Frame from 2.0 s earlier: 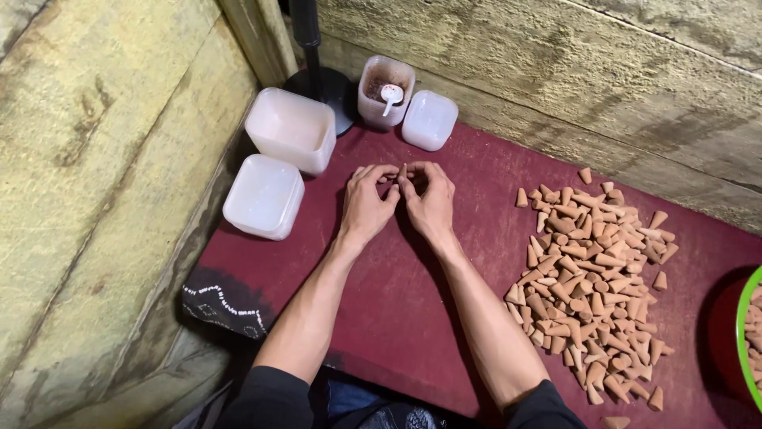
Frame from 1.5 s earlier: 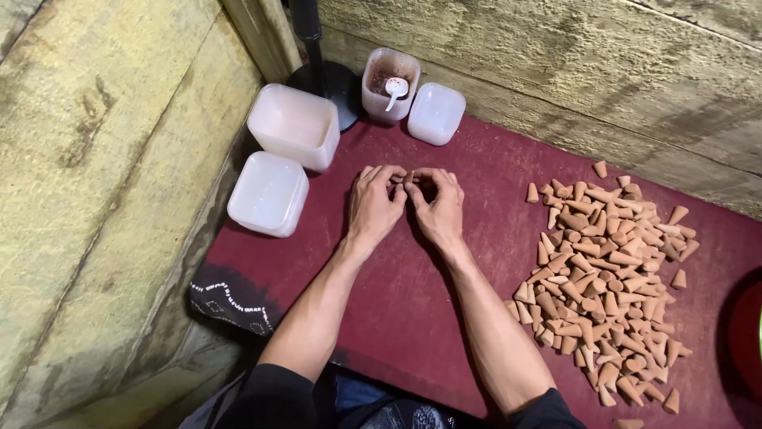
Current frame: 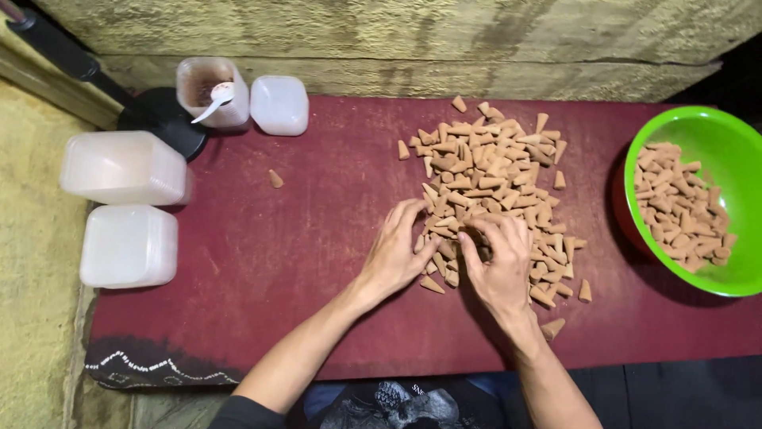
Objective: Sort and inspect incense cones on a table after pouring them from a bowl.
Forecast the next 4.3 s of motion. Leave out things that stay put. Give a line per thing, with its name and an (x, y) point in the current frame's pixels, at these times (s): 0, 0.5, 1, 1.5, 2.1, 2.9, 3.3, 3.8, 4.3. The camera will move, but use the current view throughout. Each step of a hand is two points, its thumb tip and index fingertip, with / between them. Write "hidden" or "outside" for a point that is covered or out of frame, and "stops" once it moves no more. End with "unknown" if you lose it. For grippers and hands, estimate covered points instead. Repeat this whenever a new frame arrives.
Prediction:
brown incense cone: hidden hidden hidden (430, 229) (291, 200) (257, 194) stops
left hand: (432, 242)/(430, 207) (428, 240)/(430, 215) (437, 238)/(436, 216) (434, 237)/(435, 219) (294, 213)/(285, 196) (258, 207)/(251, 189) stops
right hand: (462, 232)/(465, 222) (469, 239)/(473, 228) (471, 226)/(478, 222) (436, 241)/(436, 226) (295, 211)/(293, 196) (270, 202)/(267, 184) (270, 201)/(266, 185) stops

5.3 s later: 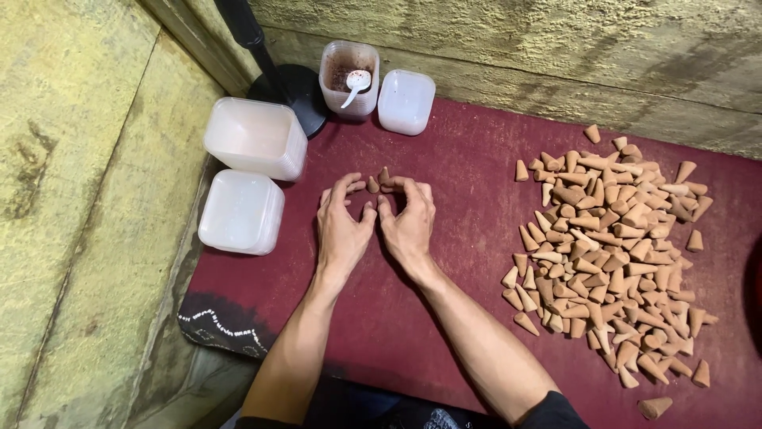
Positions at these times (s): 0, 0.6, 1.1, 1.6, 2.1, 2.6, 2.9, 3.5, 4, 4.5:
left hand: (369, 208)/(360, 176) (371, 207)/(369, 180) (371, 208)/(368, 180) (372, 206)/(367, 179) (374, 207)/(358, 172) (450, 258)/(449, 231) (524, 292)/(533, 270) (576, 311)/(579, 285) (566, 281)/(571, 275) (587, 301)/(591, 289)
right hand: (383, 200)/(386, 186) (382, 200)/(382, 188) (382, 200)/(383, 189) (383, 199)/(383, 190) (385, 200)/(389, 187) (480, 268)/(488, 253) (569, 315)/(581, 302) (583, 316)/(595, 298) (580, 318)/(597, 294) (607, 329)/(631, 319)

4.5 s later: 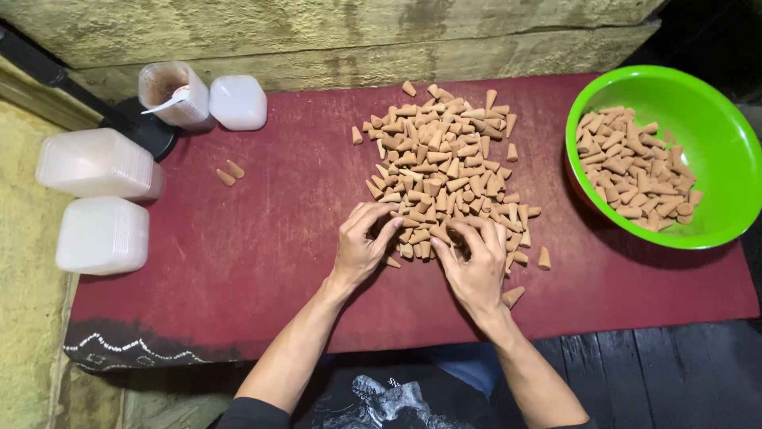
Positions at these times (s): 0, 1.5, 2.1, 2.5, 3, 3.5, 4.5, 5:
brown incense cone: hidden (441, 263) (227, 210) (209, 194) (211, 187) stops
left hand: (400, 219)/(400, 207) (434, 271)/(437, 262) (224, 217)/(219, 207) (204, 198)/(200, 190) (206, 191)/(202, 183) (209, 195)/(204, 185) stops
right hand: (434, 239)/(448, 224) (440, 270)/(444, 260) (235, 221)/(221, 203) (212, 211)/(205, 184) (213, 207)/(215, 177) (216, 205)/(218, 178) stops

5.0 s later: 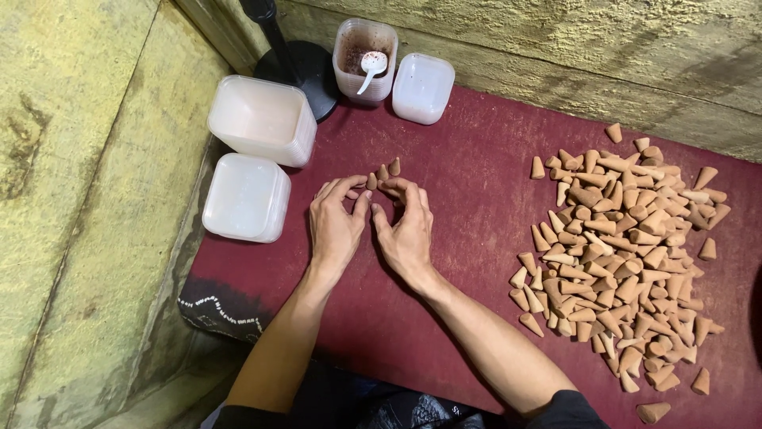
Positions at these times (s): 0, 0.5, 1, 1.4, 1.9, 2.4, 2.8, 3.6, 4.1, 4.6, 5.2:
brown incense cone: hidden hidden hidden hidden hidden hidden hidden (651, 365) (671, 368) (529, 301) (365, 203)
left hand: (366, 193)/(367, 178) (366, 195)/(367, 181) (368, 194)/(368, 179) (367, 196)/(366, 178) (426, 233)/(425, 216) (615, 350)/(625, 338) (639, 383)/(647, 375) (632, 377)/(633, 367) (666, 389)/(665, 379) (523, 309)/(532, 299) (365, 214)/(363, 202)
right hand: (375, 207)/(386, 183) (373, 207)/(386, 183) (373, 209)/(387, 183) (374, 209)/(388, 183) (448, 263)/(466, 243) (648, 373)/(672, 374) (649, 398)/(672, 396) (657, 383)/(658, 374) (671, 387)/(672, 381) (526, 327)/(534, 300) (366, 240)/(375, 198)

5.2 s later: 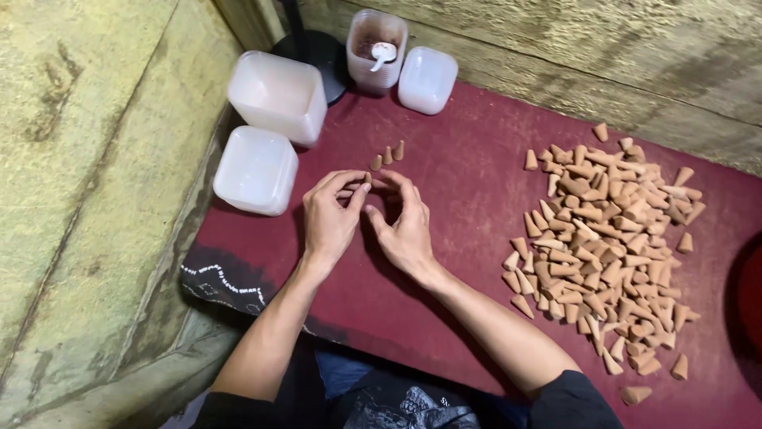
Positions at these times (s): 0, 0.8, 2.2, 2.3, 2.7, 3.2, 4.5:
left hand: (367, 187)/(367, 175) (361, 175)/(363, 165) (361, 177)/(363, 167) (361, 177)/(362, 167) (359, 182)/(355, 166) (480, 251)/(486, 240) (603, 348)/(636, 346)
right hand: (367, 212)/(378, 171) (362, 201)/(377, 168) (363, 202)/(379, 167) (363, 202)/(380, 167) (370, 203)/(388, 170) (493, 288)/(507, 269) (634, 363)/(642, 360)

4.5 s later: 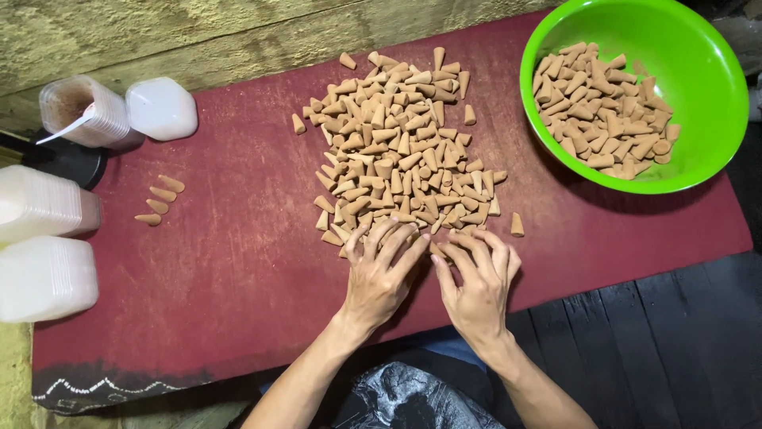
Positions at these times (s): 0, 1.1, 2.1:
brown incense cone: (435, 248) (140, 255) (132, 234)
left hand: (415, 255)/(428, 239) (145, 261)/(133, 253) (138, 242)/(133, 236)
right hand: (433, 255)/(439, 248) (148, 265)/(135, 245) (149, 260)/(139, 228)

